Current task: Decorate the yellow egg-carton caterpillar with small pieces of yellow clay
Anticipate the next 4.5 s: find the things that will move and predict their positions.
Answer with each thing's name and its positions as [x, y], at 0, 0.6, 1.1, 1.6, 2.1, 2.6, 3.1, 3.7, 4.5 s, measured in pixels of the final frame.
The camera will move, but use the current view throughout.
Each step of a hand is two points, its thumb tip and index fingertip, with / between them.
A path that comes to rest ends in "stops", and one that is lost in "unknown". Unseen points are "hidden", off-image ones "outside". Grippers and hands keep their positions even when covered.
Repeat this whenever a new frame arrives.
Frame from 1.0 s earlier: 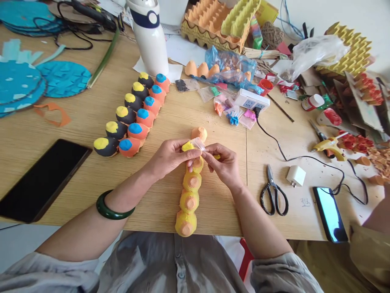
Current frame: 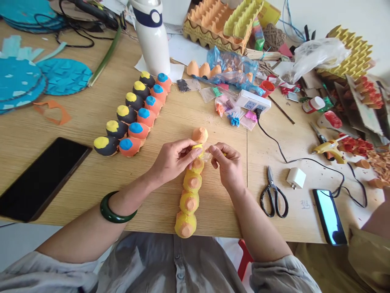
small clear bag of yellow clay: [200, 151] [197, 142] [200, 147] [199, 149] [197, 153] [196, 154] [198, 148] [194, 152] [226, 127]
left hand: [206, 150]/[200, 156] [198, 140]/[198, 142] [203, 147]/[201, 144] [197, 142]/[205, 144] [203, 147]/[203, 149] [199, 144]/[202, 149] [204, 152]/[205, 141] [197, 143]/[198, 147] [206, 157]/[210, 147]
right hand: [210, 144]/[209, 154] [212, 145]/[211, 140] [201, 151]/[204, 153] [207, 147]/[212, 155] [202, 151]/[208, 156] [201, 151]/[206, 157] [205, 146]/[210, 156] [203, 148]/[206, 156] [232, 127]/[234, 140]

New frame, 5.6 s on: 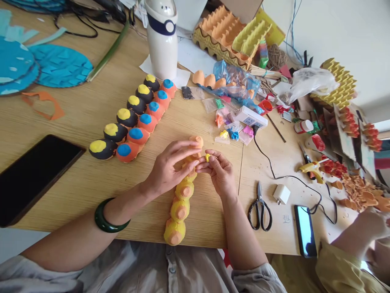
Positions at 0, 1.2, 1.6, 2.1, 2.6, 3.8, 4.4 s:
small piece of yellow clay: [207, 157] hidden [192, 155] [188, 150] [188, 152] [215, 157] [215, 154]
left hand: [196, 160]/[203, 151] [193, 158]/[203, 155] [188, 155]/[198, 151] [183, 150]/[192, 142] [183, 153]/[193, 146] [200, 167]/[205, 157] [193, 157]/[201, 152]
right hand: [210, 156]/[206, 152] [229, 150]/[197, 150] [228, 151]/[191, 155] [229, 154]/[197, 146] [231, 157]/[206, 144] [211, 156]/[212, 152] [218, 151]/[214, 156]

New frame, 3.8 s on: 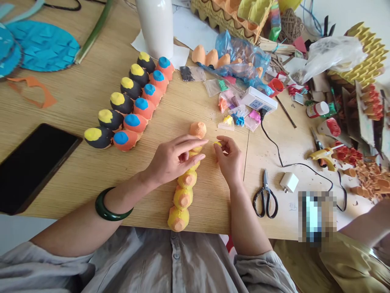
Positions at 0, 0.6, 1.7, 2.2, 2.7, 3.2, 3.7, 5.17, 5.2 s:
small piece of yellow clay: [219, 144] [219, 141] [204, 150] [209, 144] [200, 147] [199, 146] [205, 157] [209, 162] [206, 159]
left hand: [203, 155]/[209, 144] [195, 143]/[204, 139] [200, 148]/[207, 146] [200, 149]/[205, 133] [196, 146]/[203, 126] [200, 149]/[207, 142] [202, 158]/[219, 147] stops
right hand: [215, 144]/[216, 139] [222, 137]/[218, 143] [211, 145]/[198, 164] [210, 148]/[204, 145] [202, 154]/[199, 146] [206, 151]/[192, 168] [203, 151]/[194, 173] [204, 150]/[193, 177] [204, 150]/[193, 177]

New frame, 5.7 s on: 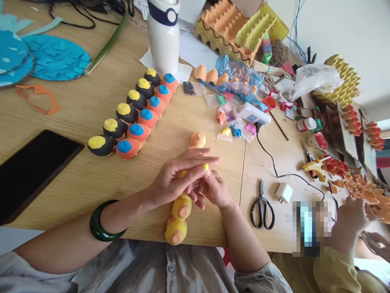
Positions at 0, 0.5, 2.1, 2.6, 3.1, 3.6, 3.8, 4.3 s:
small piece of yellow clay: [205, 167] [207, 170] hidden hidden [206, 148] [210, 138] [221, 140] [203, 187]
left hand: [202, 168]/[218, 160] [205, 172]/[222, 161] [208, 164]/[234, 169] [190, 140]/[231, 146] [180, 126]/[213, 137] [202, 142]/[209, 132] [199, 169]/[204, 150] [187, 170]/[190, 162]
right hand: [205, 166]/[190, 191] [210, 169]/[193, 189] [210, 147]/[192, 139] [199, 127]/[196, 115] unknown

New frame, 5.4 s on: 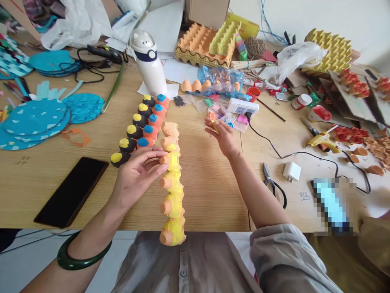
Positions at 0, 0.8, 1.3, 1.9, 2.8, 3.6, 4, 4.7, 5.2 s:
yellow egg-carton caterpillar: [172, 182] [194, 179] stops
small piece of yellow clay: [213, 121] [206, 143] [201, 151] [199, 154] [195, 155] [196, 153] [195, 152] [201, 152] [196, 154]
left hand: [168, 163]/[166, 155] [197, 162]/[199, 154] [199, 152]/[203, 153] [195, 154]/[199, 152] [199, 157]/[200, 148] [196, 153]/[198, 152] stops
right hand: [209, 122]/[207, 128] [205, 145]/[205, 144] [202, 149]/[201, 161] [201, 152]/[199, 154] [201, 151]/[200, 157] [203, 153]/[200, 150] [206, 149]/[201, 148] [205, 148]/[201, 151] [202, 151]/[200, 154]

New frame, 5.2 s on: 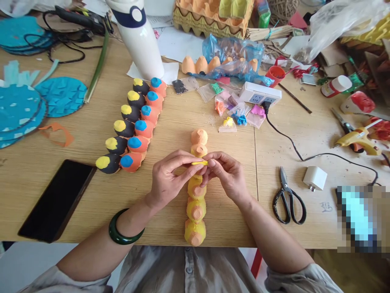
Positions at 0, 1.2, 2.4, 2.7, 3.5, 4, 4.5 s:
small piece of yellow clay: [200, 164] [202, 163] [205, 160] [202, 161] [195, 161] [204, 160] [210, 150]
left hand: [200, 164]/[204, 162] [204, 168]/[205, 162] [201, 164]/[205, 154] [202, 162]/[204, 161] [201, 162]/[202, 163] [199, 161]/[200, 159] [187, 149]/[190, 143]
right hand: [207, 161]/[205, 162] [206, 161]/[203, 170] [206, 162]/[206, 165] [202, 165]/[203, 162] [205, 163]/[203, 162] [205, 164]/[206, 158] [214, 152]/[216, 154]

